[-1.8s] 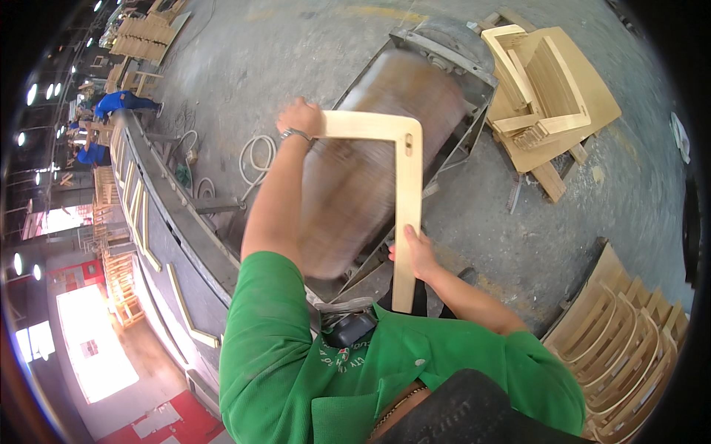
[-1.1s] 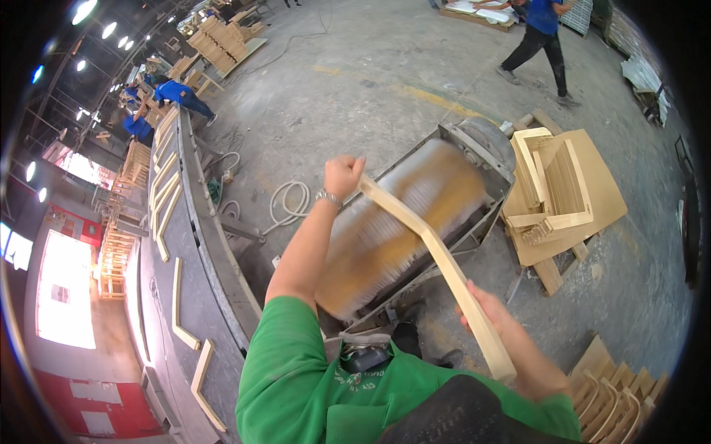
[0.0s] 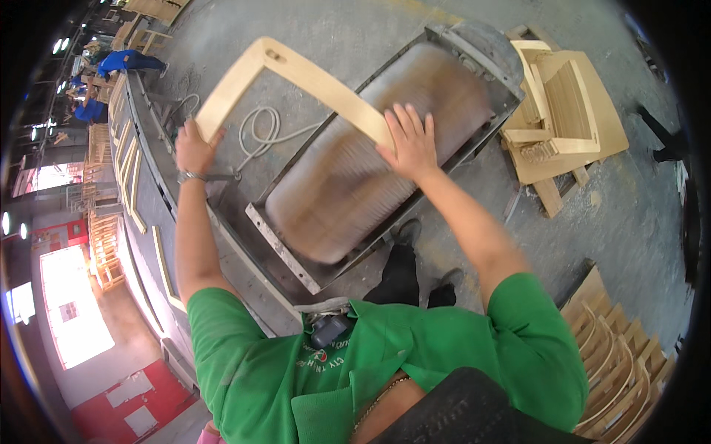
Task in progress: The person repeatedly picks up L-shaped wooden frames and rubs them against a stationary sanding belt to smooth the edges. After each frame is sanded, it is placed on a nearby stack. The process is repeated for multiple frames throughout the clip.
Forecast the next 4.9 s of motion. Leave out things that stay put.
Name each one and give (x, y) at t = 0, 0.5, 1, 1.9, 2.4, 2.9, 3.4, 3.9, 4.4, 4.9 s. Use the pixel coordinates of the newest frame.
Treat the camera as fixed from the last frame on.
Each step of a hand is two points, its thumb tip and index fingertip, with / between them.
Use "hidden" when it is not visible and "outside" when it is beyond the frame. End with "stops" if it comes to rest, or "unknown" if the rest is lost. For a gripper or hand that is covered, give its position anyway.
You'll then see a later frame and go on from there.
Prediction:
L-shaped wooden frame: (294, 69) (407, 174) (282, 78) (269, 116) (319, 171) (320, 122) (349, 278) (335, 399) hidden hidden
L-shaped wooden frame: (591, 120) (591, 120) (591, 120) (591, 120) (591, 120) (591, 120) (591, 120) (591, 120) (591, 120) (592, 137)
left hand: (223, 132)/(198, 126) (279, 214)/(287, 192) (111, 58)/(165, 31) (259, 31)/(236, 51) (297, 109)/(311, 121) (293, 79)/(298, 86) (298, 272)/(302, 271) (338, 432)/(344, 420) (251, 369)/(248, 376) (469, 265)/(470, 249)
right hand: (381, 150)/(390, 116) (468, 278)/(466, 231) (389, 158)/(394, 143) (358, 179)/(361, 144) (429, 237)/(422, 205) (418, 197)/(418, 171) (462, 249)/(448, 234) (409, 301)/(396, 287) (504, 242)/(507, 227) (566, 152)/(574, 170)

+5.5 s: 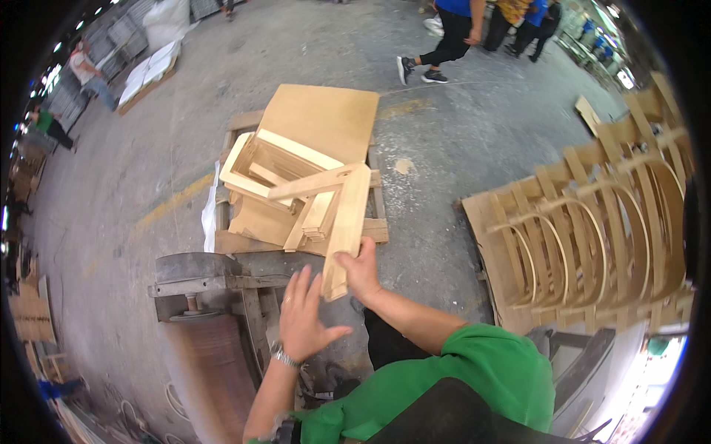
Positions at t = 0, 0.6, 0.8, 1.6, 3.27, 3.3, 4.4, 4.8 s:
L-shaped wooden frame: (331, 180) (357, 303) (300, 357) (269, 357) (306, 378) (302, 371) (257, 344) (163, 382)
left hand: (344, 331)/(316, 280) (214, 441)/(218, 410) (189, 416)/(193, 408) (178, 395)/(175, 393) (198, 417)/(188, 419) (196, 416)/(187, 419) (208, 434)/(197, 434) (173, 441)/(161, 443)
right hand: (338, 253)/(351, 241) (346, 353)/(334, 326) (301, 391)/(300, 388) (263, 391)/(268, 384) (307, 383)/(290, 380) (307, 384)/(287, 380) (332, 374)/(291, 368) (221, 397)/(198, 384)

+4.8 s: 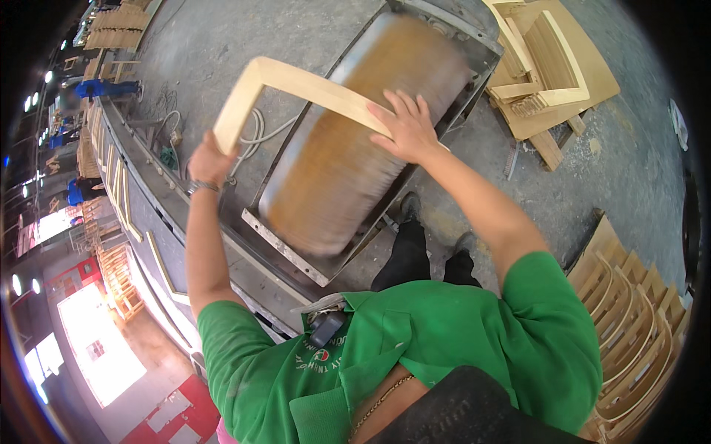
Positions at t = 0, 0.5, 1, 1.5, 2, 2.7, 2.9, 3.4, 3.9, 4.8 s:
L-shaped wooden frame: (294, 81) (394, 132) (269, 64) (395, 156) (267, 104) (283, 141) (279, 114) (429, 194) (533, 370) hidden
left hand: (239, 147)/(215, 142) (316, 191)/(293, 177) (102, 117)/(143, 73) (360, 67)/(350, 80) (231, 30)/(216, 58) (239, 104)/(251, 104) (240, 76)/(248, 83) (402, 122)/(417, 114) (528, 189)/(525, 177) (543, 106)/(535, 87)
right hand: (375, 136)/(369, 102) (483, 210)/(473, 173) (381, 117)/(382, 95) (474, 222)/(474, 198) (366, 156)/(363, 117) (399, 180)/(395, 159) (396, 166)/(396, 146) (496, 254)/(498, 236) (474, 375)/(471, 382) (507, 296)/(507, 293)

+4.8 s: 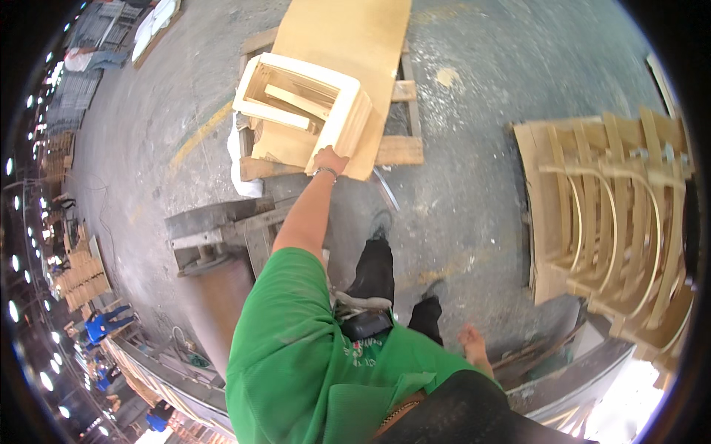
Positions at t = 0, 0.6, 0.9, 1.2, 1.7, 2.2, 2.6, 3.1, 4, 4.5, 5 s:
L-shaped wooden frame: (324, 75) (334, 101) (422, 292) (366, 347) (244, 343) (284, 393) (220, 381) (268, 395) (246, 345) (233, 363) (179, 362)
left hand: (348, 160)/(330, 148) (321, 199)/(310, 187) (330, 324)/(329, 304) (299, 351)/(271, 335) (184, 341)/(183, 340) (236, 351)/(229, 350) (176, 341)/(171, 342) (217, 353)/(216, 357) (211, 330)/(208, 332) (228, 363)/(230, 365) (182, 374)/(192, 379)
right hand: (459, 335)/(464, 327) (463, 257)/(473, 233) (439, 196)/(442, 177) (385, 248)/(385, 238) (236, 278)/(245, 269) (298, 365)/(287, 346) (232, 387)/(218, 381) (330, 382)/(312, 363) (296, 353)/(283, 321) (292, 348)/(263, 326) (249, 336)/(228, 326)

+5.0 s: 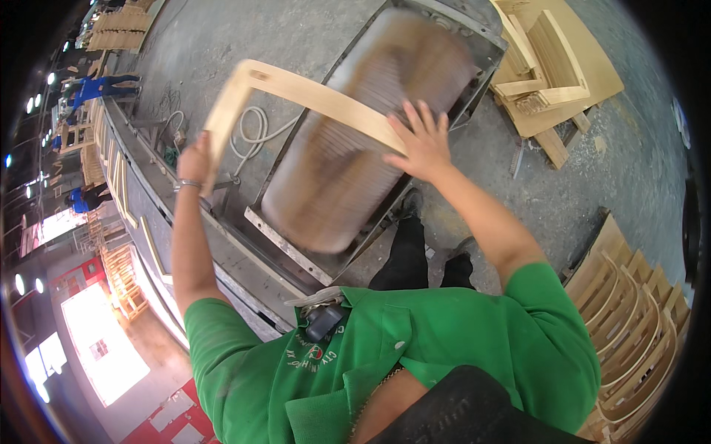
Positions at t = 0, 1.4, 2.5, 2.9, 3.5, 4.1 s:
L-shaped wooden frame: (287, 84) (354, 168) (321, 210) (236, 121) (466, 209) (502, 439)
left hand: (205, 130)/(203, 151) (331, 90)/(307, 102) (291, 161)/(291, 158) (208, 91)/(220, 94) (486, 106)/(480, 104) (554, 277)/(551, 267)
right hand: (393, 150)/(393, 115) (447, 228)/(449, 202) (442, 237)/(430, 211) (377, 162)/(373, 137) (479, 304)/(491, 289) (463, 439)/outside

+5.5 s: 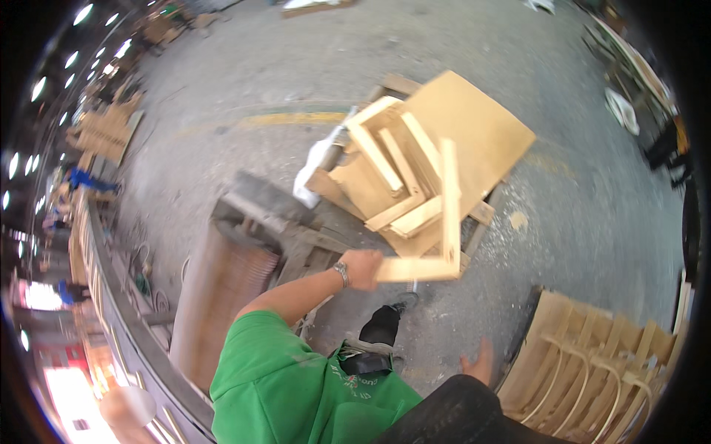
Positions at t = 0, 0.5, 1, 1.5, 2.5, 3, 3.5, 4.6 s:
L-shaped wooden frame: (451, 235) (363, 416) (229, 354) (267, 387) (272, 382) (243, 330) (279, 350) (209, 340)
left hand: (373, 284)/(373, 262) (273, 387)/(282, 375) (179, 291)/(175, 278) (211, 327)/(196, 315) (209, 341)/(201, 341) (190, 272)/(187, 271) (222, 291)/(209, 273) (177, 348)/(176, 349)
right hand: (462, 359)/(485, 338) (419, 378)/(414, 367) (273, 339)/(266, 324) (322, 380)/(311, 366) (347, 416)/(357, 393) (258, 376)/(274, 366) (290, 383)/(305, 374) (308, 381)/(294, 357)

